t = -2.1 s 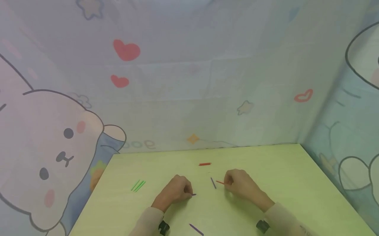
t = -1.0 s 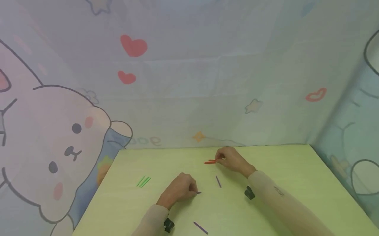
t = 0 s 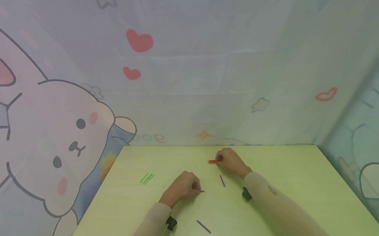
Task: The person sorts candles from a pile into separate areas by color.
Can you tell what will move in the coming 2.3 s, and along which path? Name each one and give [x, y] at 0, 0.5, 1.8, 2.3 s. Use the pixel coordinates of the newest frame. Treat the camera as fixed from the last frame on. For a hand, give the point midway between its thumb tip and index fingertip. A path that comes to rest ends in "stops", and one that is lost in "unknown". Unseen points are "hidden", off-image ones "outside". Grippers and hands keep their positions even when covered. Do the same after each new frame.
purple candle: [223, 181] [223, 181] [231, 189] [231, 189]
right hand: [214, 160] [216, 160] [232, 187] [232, 187]

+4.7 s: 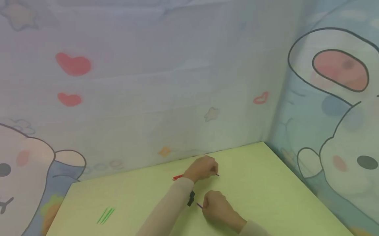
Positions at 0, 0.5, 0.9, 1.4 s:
left hand: [213, 170] [215, 171] [215, 172] [202, 165]

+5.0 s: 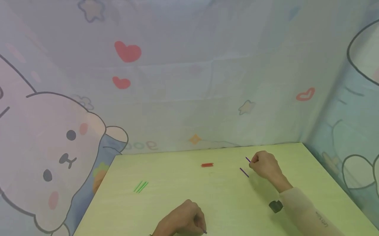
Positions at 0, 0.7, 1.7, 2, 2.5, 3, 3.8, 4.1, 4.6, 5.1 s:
purple candle: [249, 161] [251, 162] [244, 169] stops
purple candle: [204, 231] [203, 231] [203, 231] [203, 231] [203, 231] [203, 230] [203, 227] [199, 207] [205, 187] [218, 179]
left hand: [199, 224] [198, 224] [199, 224] [199, 224] [198, 224] [198, 224] [199, 221] [199, 204] [207, 186] [220, 178]
right hand: [247, 163] [248, 163] [243, 170] [243, 170] [240, 176] [232, 200] [231, 210] stops

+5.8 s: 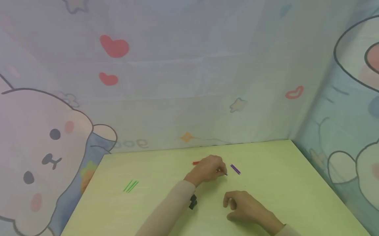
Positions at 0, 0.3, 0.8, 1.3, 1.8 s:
purple candle: [222, 172] [226, 170] [233, 170] [237, 172] [237, 174]
left hand: [222, 171] [225, 169] [230, 167] [234, 169] [234, 170]

